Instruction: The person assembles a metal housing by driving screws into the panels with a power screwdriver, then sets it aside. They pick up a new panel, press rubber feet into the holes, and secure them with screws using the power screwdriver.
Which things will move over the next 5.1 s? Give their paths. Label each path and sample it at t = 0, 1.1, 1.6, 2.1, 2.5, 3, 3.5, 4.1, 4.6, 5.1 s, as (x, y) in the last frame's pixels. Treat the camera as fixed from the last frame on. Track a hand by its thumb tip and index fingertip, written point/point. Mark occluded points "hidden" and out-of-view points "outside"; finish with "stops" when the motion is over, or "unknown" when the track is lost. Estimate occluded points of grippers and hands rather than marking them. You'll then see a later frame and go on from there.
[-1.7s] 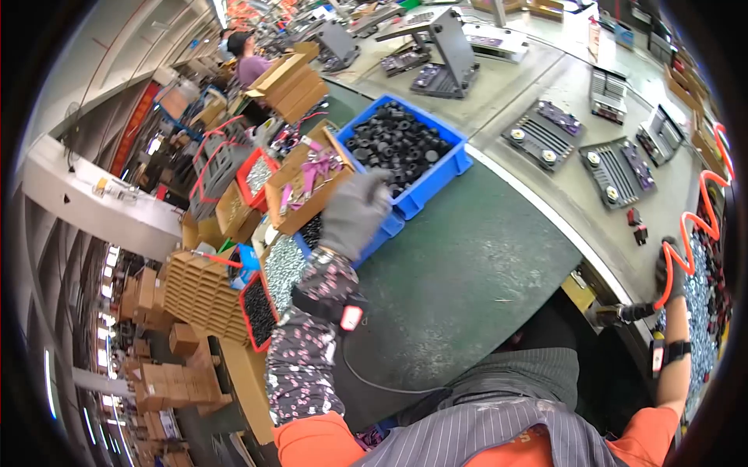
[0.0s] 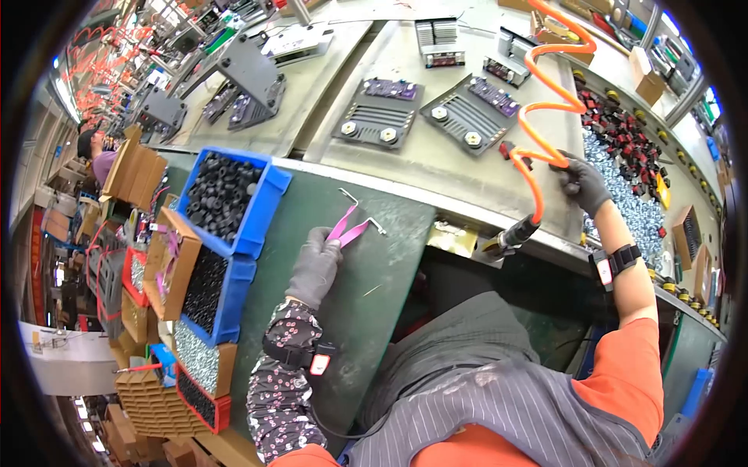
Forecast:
dark panel with purple circuit board: (471, 113) (471, 113) (471, 113) (471, 113) (471, 113) (471, 113) (471, 113) (471, 113) (457, 107) (454, 131)
pink strip with metal ends: (342, 222) hidden hidden hidden (373, 129) (377, 133) (379, 136) (382, 122) (384, 111) (384, 111)
pink strip with metal ends: (354, 232) hidden hidden hidden hidden hidden hidden (343, 238) (346, 237) (419, 164)
right hand: (568, 159)/(557, 152) (389, 132)/(379, 129) (389, 136)/(392, 125) (394, 134)/(391, 129) (393, 133)/(397, 127) (390, 130)/(397, 126) (385, 123)/(395, 120) (383, 132)/(398, 123) (448, 139)/(457, 130) (503, 134)/(487, 124)

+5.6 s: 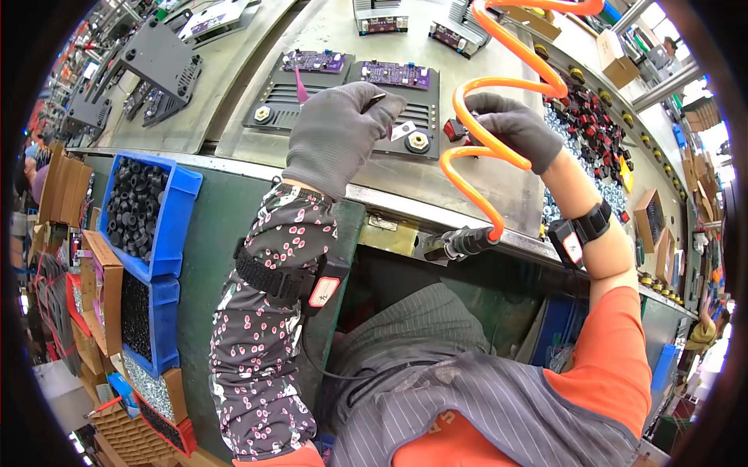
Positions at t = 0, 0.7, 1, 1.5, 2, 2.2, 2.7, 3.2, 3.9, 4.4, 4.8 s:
gray vented metal housing: hidden hidden hidden hidden hidden hidden hidden hidden hidden (625, 346) (411, 351)
gray vented metal housing: hidden hidden hidden hidden hidden hidden hidden hidden hidden (630, 350) (478, 382)
pink strip with metal ends: (392, 130) hidden hidden hidden (424, 112) stops
left hand: (399, 104)/(386, 114) (428, 101)/(405, 96) (422, 105)/(402, 98) (425, 103)/(402, 94) (350, 219)/(339, 193) (342, 272)/(334, 247) (360, 224)/(355, 167) (362, 230)/(358, 174) (364, 225)/(360, 183) (353, 227)/(354, 172) (336, 362)/(312, 299)
right hand: (481, 119)/(460, 108) (429, 143)/(421, 132) (424, 138)/(425, 126) (421, 133)/(425, 126) (423, 138)/(429, 127) (417, 135)/(436, 137) (629, 273)/(631, 274) (633, 417)/(645, 425) (642, 408)/(641, 410) (654, 364)/(652, 340) (532, 398)/(496, 386)

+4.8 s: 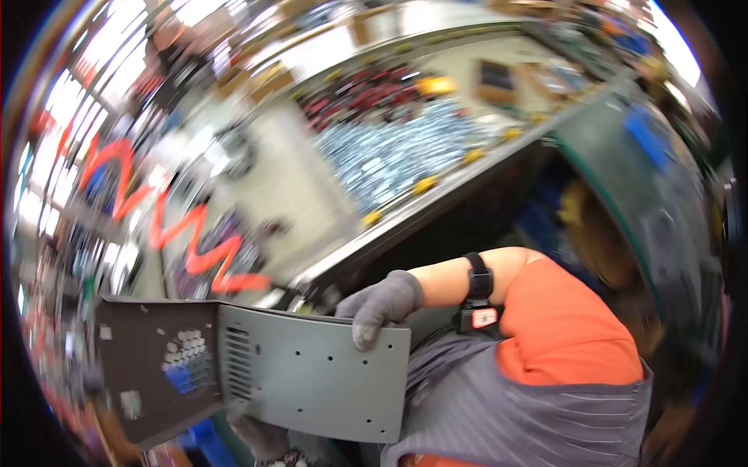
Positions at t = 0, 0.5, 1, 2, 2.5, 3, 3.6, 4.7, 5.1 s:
gray vented metal housing: (298, 371) outside (299, 440) (306, 436) stops
gray vented metal housing: (304, 362) (286, 408) (253, 396) (252, 407) stops
left hand: (258, 399)/(239, 378) outside outside/(299, 458) outside outside unknown
right hand: (366, 346)/(348, 356) (278, 378)/(271, 371) (251, 362)/(241, 348) (192, 434)/(182, 438) (196, 428)/(187, 434) (192, 430)/(182, 432) (180, 424)/(174, 420) (284, 420)/(237, 414) (253, 397)/(242, 396)

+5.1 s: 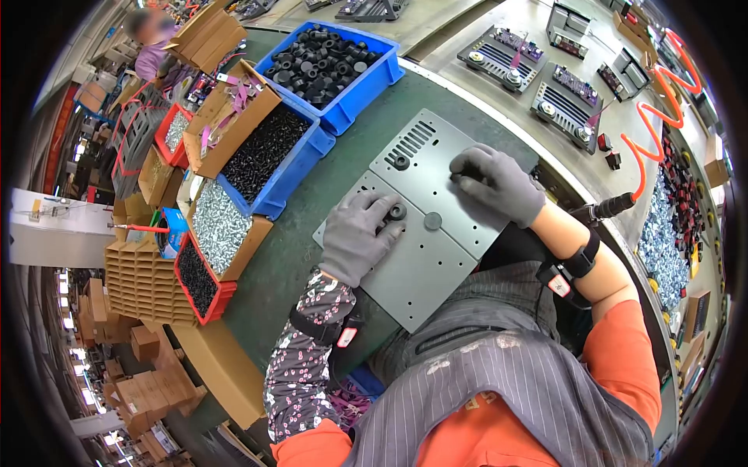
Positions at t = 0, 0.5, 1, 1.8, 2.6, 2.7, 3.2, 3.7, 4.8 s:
pneumatic screwdriver: (604, 209) (604, 209) (604, 209) (606, 98) (539, 98) (539, 94) (535, 90) (543, 99) (386, 243)
black rubber foot: (396, 212) (395, 239) (389, 240) (380, 241) stops
handful of silver screws: hidden hidden hidden hidden hidden (207, 231) (188, 247) (273, 288) (386, 294)
left hand: (400, 229)/(398, 202) (393, 256)/(384, 218) (382, 237)/(379, 208) (326, 275)/(305, 257) (219, 231)/(210, 226) (216, 234)/(215, 229) (183, 231)/(186, 223) (261, 270)/(271, 255) (374, 265)/(406, 274)
right hand: (468, 184)/(458, 168) (478, 212)/(468, 191) (582, 241)/(590, 223) (567, 107)/(574, 81) (515, 120)/(527, 73) (518, 124)/(520, 81) (515, 116)/(512, 85) (518, 102)/(527, 76) (431, 253)/(424, 186)

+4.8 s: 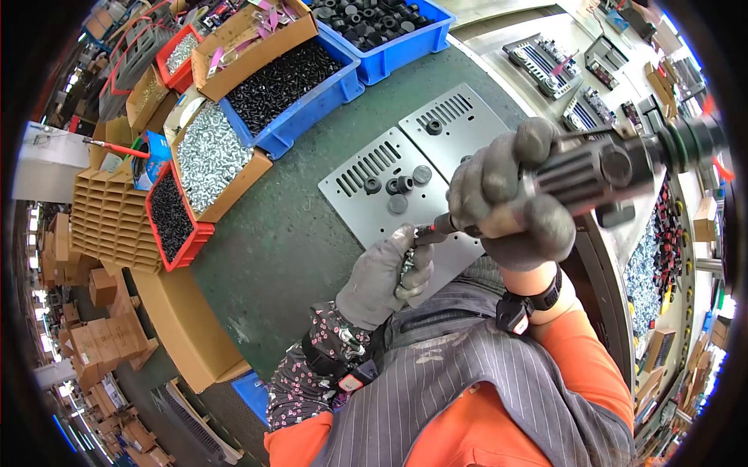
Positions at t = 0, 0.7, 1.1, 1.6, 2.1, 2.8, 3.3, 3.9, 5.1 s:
pneumatic screwdriver: (579, 175) (378, 63) (285, 94) (289, 88) (502, 114) (564, 114) (490, 40) (411, 46) (609, 130)
black rubber foot: (372, 186) (327, 192) (336, 191) stops
black rubber foot: (394, 186) (394, 186) (394, 186) (394, 186) (394, 186) (394, 186) (397, 142) stops
handful of silver screws: (408, 259) hidden hidden hidden (357, 242) hidden hidden hidden (404, 234)
left hand: (401, 225)/(433, 241) (328, 202)/(320, 185) (339, 197)/(329, 185) (314, 183)/(312, 175) (347, 207)/(369, 236) (394, 198)/(399, 212) (398, 150)/(393, 134) (369, 155)/(359, 138) (410, 201)/(428, 193)
right hand: (546, 210)/(528, 144) (332, 111)/(333, 83) (270, 160)/(268, 129) (267, 157)/(258, 112) (451, 164)/(439, 93) (555, 142)/(516, 91) (439, 59)/(446, 37) (369, 91)/(371, 70) (597, 153)/(563, 102)

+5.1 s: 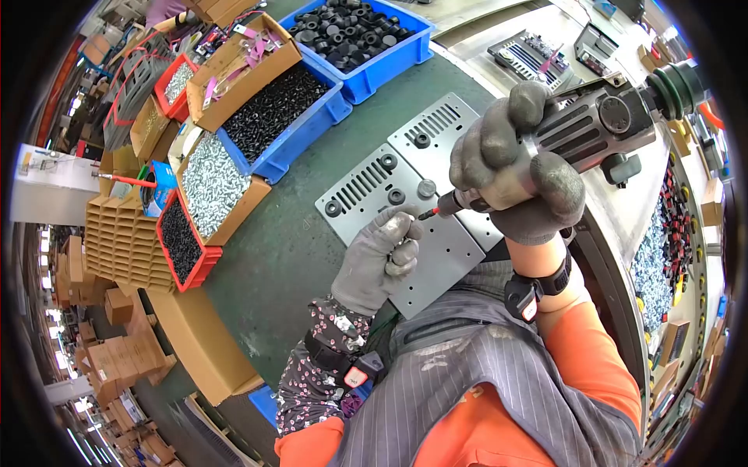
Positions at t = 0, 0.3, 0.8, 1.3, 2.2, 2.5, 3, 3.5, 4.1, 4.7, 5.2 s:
pneumatic screwdriver: (575, 134) (592, 147) (607, 166) (534, 54) (404, 46) (450, 30) (597, 139) (615, 112) (571, 47) (485, 22) (483, 18)
black rubber foot: (427, 188) (427, 188) (427, 188) (427, 188) (427, 188) (427, 188) (427, 188) (427, 191) (440, 121) (460, 108) (469, 98)
handful of silver screws: (392, 251) (423, 229) (437, 218) (404, 209) (350, 195) (370, 209) (412, 237) hidden hidden hidden (365, 185)
left hand: (395, 219)/(413, 209) (417, 204)/(437, 203) (432, 192)/(454, 192) (418, 142)/(409, 125) (351, 159)/(367, 155) (356, 184)/(377, 176) (409, 205)/(439, 200) (433, 200)/(425, 185) (440, 128)/(435, 116) (463, 111)/(456, 103) (376, 143)/(394, 144)
right hand: (556, 164)/(524, 110) (572, 183)/(550, 119) (580, 192)/(578, 140) (505, 63)/(494, 50) (374, 87)/(378, 75) (403, 69)/(404, 37) (573, 172)/(553, 127) (612, 122)/(587, 85) (539, 55)/(529, 40) (452, 39)/(454, 24) (455, 39)/(457, 26)

